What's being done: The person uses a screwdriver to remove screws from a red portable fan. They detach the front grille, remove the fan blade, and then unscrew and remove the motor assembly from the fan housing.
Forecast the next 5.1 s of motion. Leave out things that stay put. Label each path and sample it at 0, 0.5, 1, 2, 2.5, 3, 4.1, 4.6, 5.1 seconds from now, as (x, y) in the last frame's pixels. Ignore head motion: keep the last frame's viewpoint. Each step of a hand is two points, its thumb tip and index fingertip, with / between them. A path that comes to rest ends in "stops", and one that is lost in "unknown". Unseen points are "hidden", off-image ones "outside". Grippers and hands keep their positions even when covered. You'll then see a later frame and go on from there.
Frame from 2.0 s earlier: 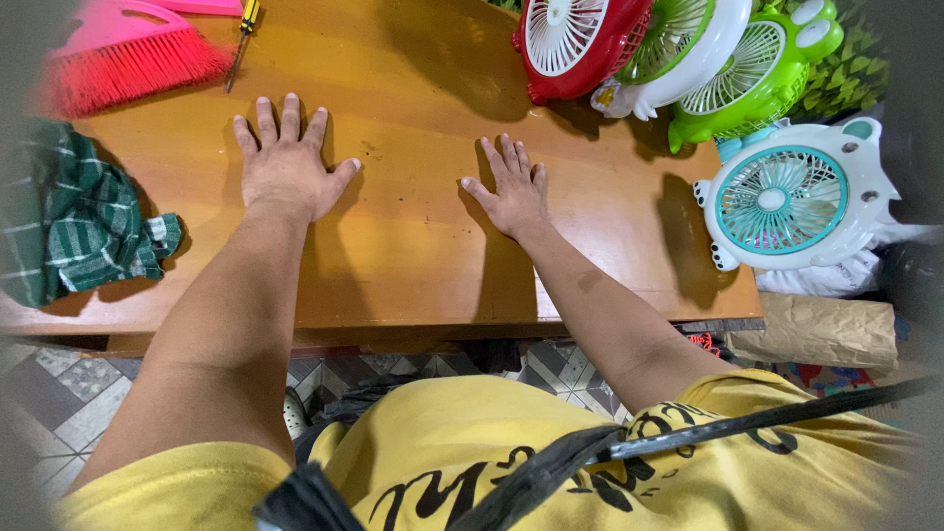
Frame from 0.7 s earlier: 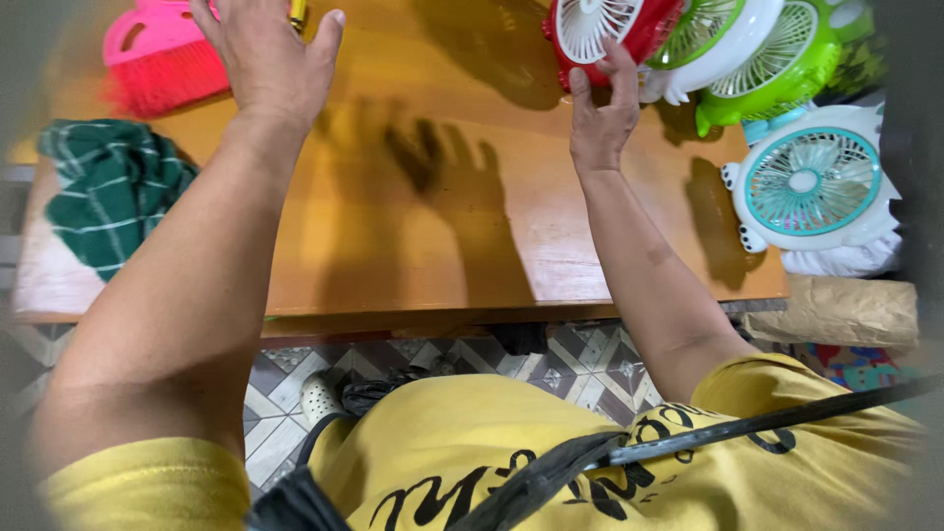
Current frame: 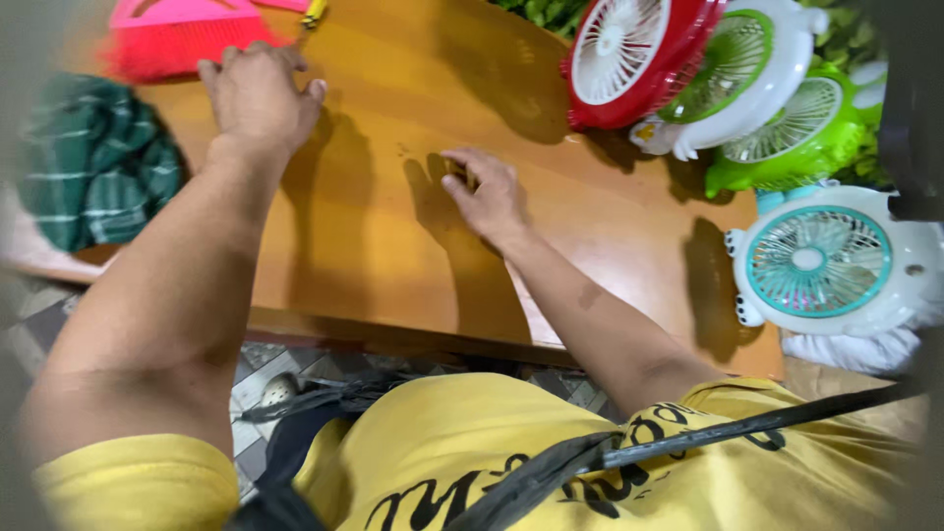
yellow and black screwdriver: (308, 24) (296, 56) (388, 127) (686, 254) (693, 245) (682, 222) (636, 183) (578, 188) (520, 219)
red portable fan: (637, 52) (637, 52) (637, 52) hidden hidden (624, 128) (545, 268) (546, 254) (553, 255)
left hand: (318, 86)/(296, 66) (306, 106)/(275, 86) (365, 135)/(370, 114) unknown
right hand: (448, 180)/(450, 156) (464, 225)/(468, 200) (517, 234)/(527, 210) (667, 260)/(656, 258) (668, 250)/(656, 248) (668, 226)/(657, 222) (644, 180)/(636, 170) (586, 158)/(583, 148) (521, 182)/(524, 175)

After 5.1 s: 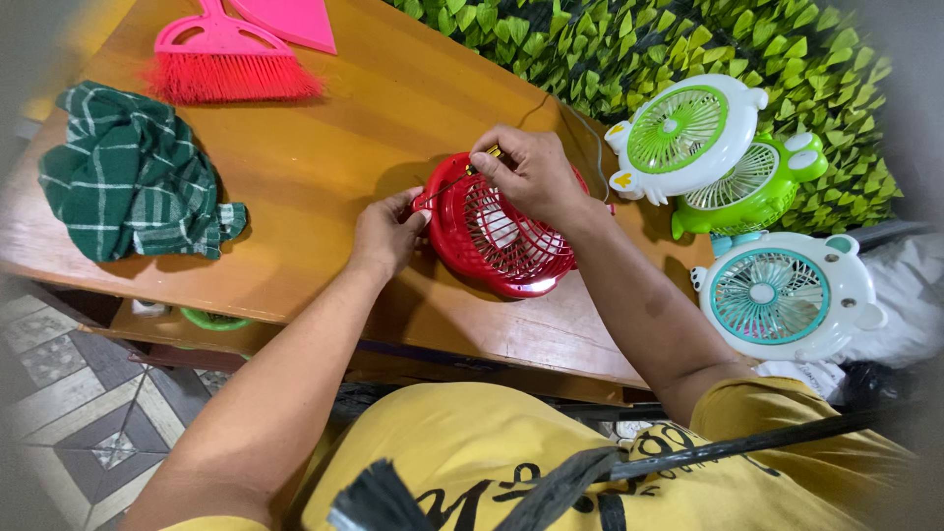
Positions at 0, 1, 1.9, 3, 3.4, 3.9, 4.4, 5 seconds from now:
yellow and black screwdriver: (472, 167) (474, 168) (453, 190) (506, 144) (489, 151) (475, 150) (475, 134) (484, 140)
red portable fan: (501, 224) (505, 224) (505, 229) (528, 211) (517, 202) (510, 205) (514, 198) (516, 200)
left hand: (427, 214)/(429, 193) (426, 212)/(424, 192) (431, 222)/(429, 198) (451, 201)/(441, 174) (456, 192)/(460, 179) (458, 176)/(459, 171) (466, 159)/(464, 152) (470, 163)/(471, 156)
right hand: (475, 159)/(478, 155) (477, 160)/(481, 155) (454, 170)/(441, 146) (489, 151)/(472, 112) (477, 155)/(462, 109) (483, 144)/(488, 122) (493, 125)/(482, 108) (494, 127)/(498, 119)

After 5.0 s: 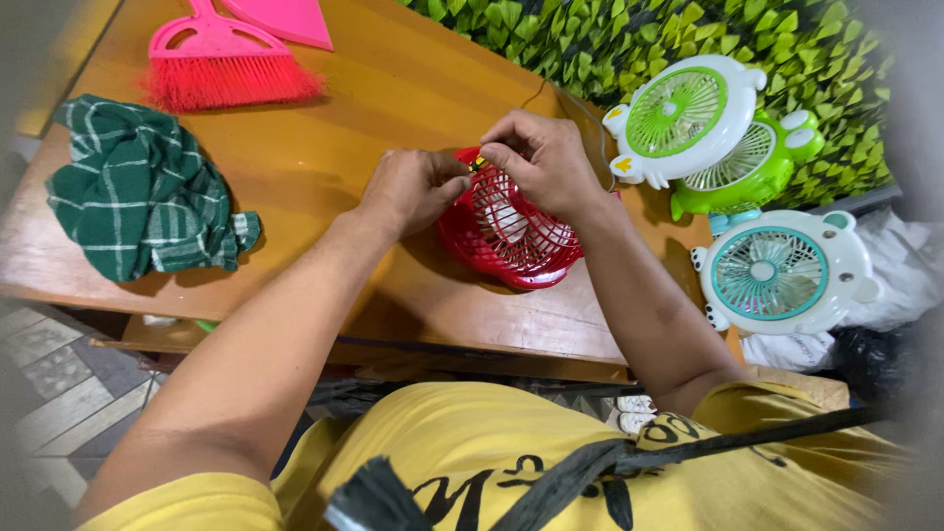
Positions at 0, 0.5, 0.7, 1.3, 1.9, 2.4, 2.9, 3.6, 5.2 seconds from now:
yellow and black screwdriver: (475, 164) (475, 163) (473, 165) (472, 177) (470, 174) (476, 170) (476, 172) (541, 164) (496, 124)
red portable fan: (510, 218) (509, 213) (514, 210) (520, 216) (531, 208) (534, 203) (536, 203) (578, 186) (578, 186)
left hand: (462, 182)/(462, 175) (459, 187)/(459, 179) (456, 188)/(457, 179) (449, 201)/(451, 190) (447, 198)/(446, 186) (444, 199)/(442, 189) (442, 202)/(438, 193) (408, 205)/(415, 201) (313, 44)/(312, 47)
right hand: (485, 151)/(489, 140) (481, 150)/(486, 135) (480, 152)/(476, 130) (481, 171)/(474, 150) (479, 173)/(468, 151) (480, 171)/(487, 146) (473, 180)/(478, 148) (559, 154)/(551, 152) (516, 110)/(511, 107)

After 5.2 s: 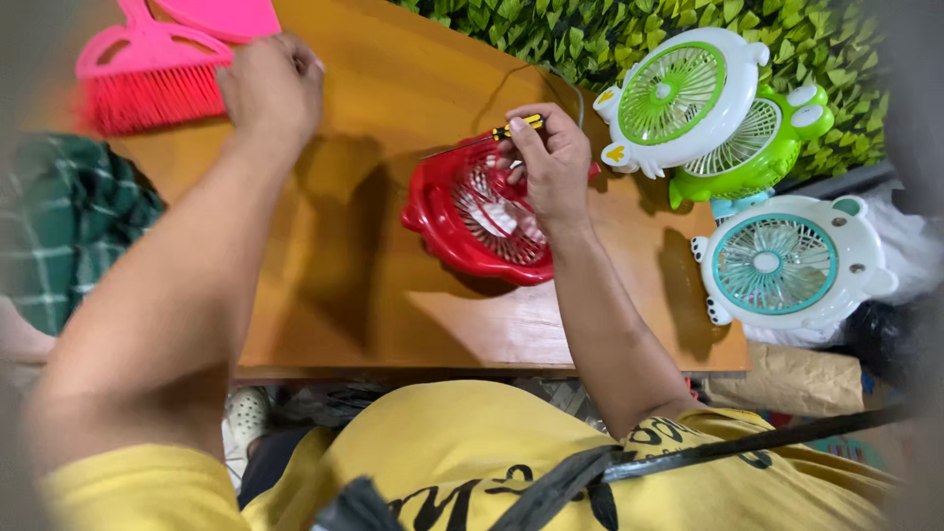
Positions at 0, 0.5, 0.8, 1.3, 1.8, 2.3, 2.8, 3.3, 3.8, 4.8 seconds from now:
yellow and black screwdriver: (496, 134) (445, 113) (440, 130) (610, 152) (578, 167) (559, 177) (499, 149) (490, 137) (482, 147) (479, 142)
red portable fan: (487, 207) (487, 207) (487, 207) (487, 207) (525, 231) (524, 208) (504, 227) (495, 229) (494, 228) (503, 224)
left hand: (307, 65)/(307, 68) (257, 31)/(267, 9) (282, 48)/(280, 19) (469, 191)/(437, 177) (446, 207)/(445, 182) (451, 184)/(455, 148) (446, 209)/(442, 196) stops
right hand: (516, 119)/(511, 115) (461, 124)/(463, 104) (454, 140)/(455, 121) (638, 140)/(631, 137) (612, 163)/(601, 156) (579, 180)/(580, 168) (503, 138)/(507, 136) (491, 126)/(496, 125) (482, 140)/(489, 138) (467, 132)/(459, 115)

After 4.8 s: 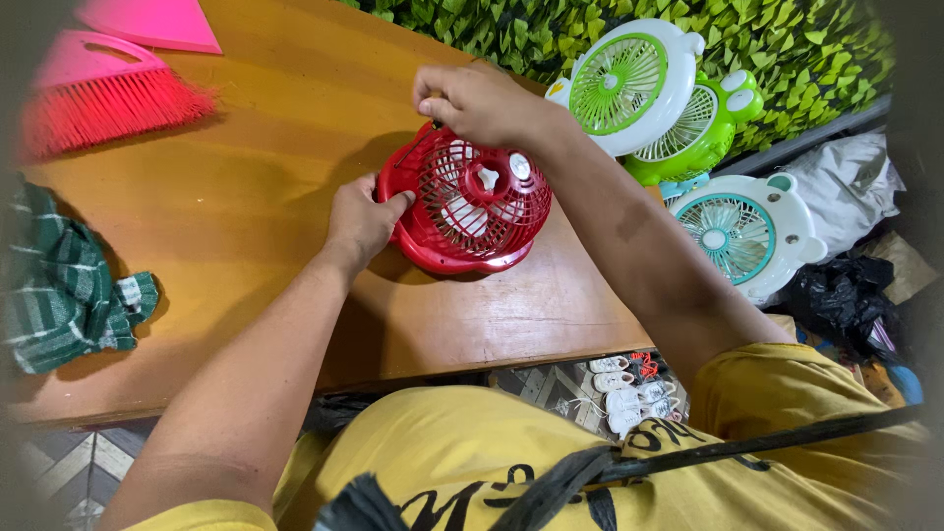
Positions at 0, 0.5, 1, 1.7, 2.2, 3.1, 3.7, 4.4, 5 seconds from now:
yellow and black screwdriver: (437, 122) (434, 132) (434, 130) (433, 115) (432, 104) (433, 100) (434, 103) (427, 125) (428, 127)
red portable fan: (465, 196) (468, 205) (466, 205) (467, 194) (474, 187) (490, 185) stops
left hand: (412, 193)/(411, 184) (419, 198)/(418, 189) (415, 198)/(414, 197) (431, 116)/(426, 107) (438, 118)/(434, 112) (442, 110)/(440, 110) (436, 122)/(439, 114) (406, 226)/(376, 191) (409, 229)/(387, 209)
right hand: (423, 112)/(415, 96) (422, 123)/(376, 65) (430, 137)/(389, 83) (419, 83)/(422, 28) (432, 87)/(437, 68) (433, 93)/(427, 77) (432, 94)/(432, 80) (425, 110)/(408, 91) (423, 114)/(408, 97)

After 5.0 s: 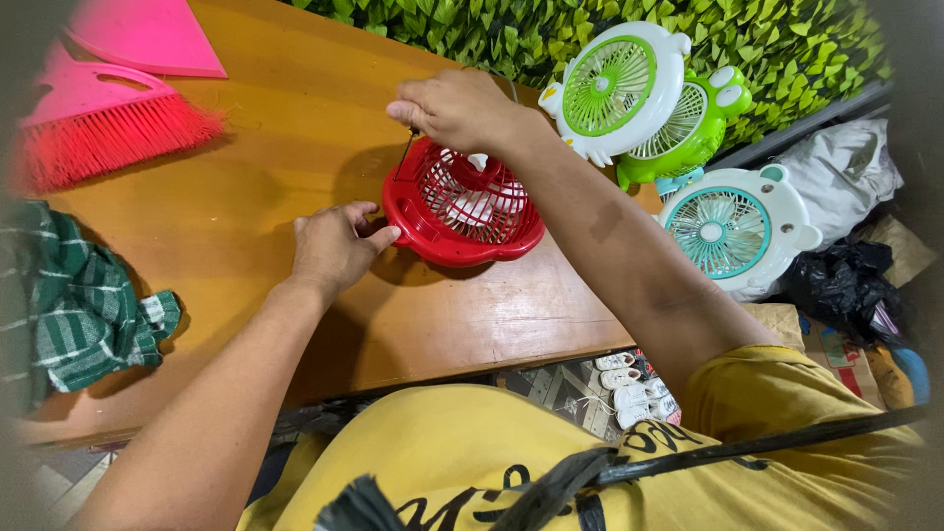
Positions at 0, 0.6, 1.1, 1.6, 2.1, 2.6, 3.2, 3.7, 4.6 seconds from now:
yellow and black screwdriver: (413, 133) (530, 162) (523, 229) (507, 248) (496, 258) (491, 260) (500, 260) (495, 255) (489, 254)
left hand: (398, 235)/(376, 215) (403, 229)/(367, 206) (406, 234)/(397, 218) (410, 248)/(393, 214) (410, 251)/(394, 217) (408, 251)/(389, 214) (413, 251)/(395, 215) (412, 250)/(396, 216) (410, 258)/(414, 204)
right hand: (407, 120)/(392, 103) (511, 161)/(521, 163) (506, 229)/(516, 225) (491, 250)/(501, 244) (485, 254)/(494, 247) (484, 263)/(466, 228) (488, 265)/(473, 232) (486, 262)/(471, 224) (479, 254)/(458, 214)

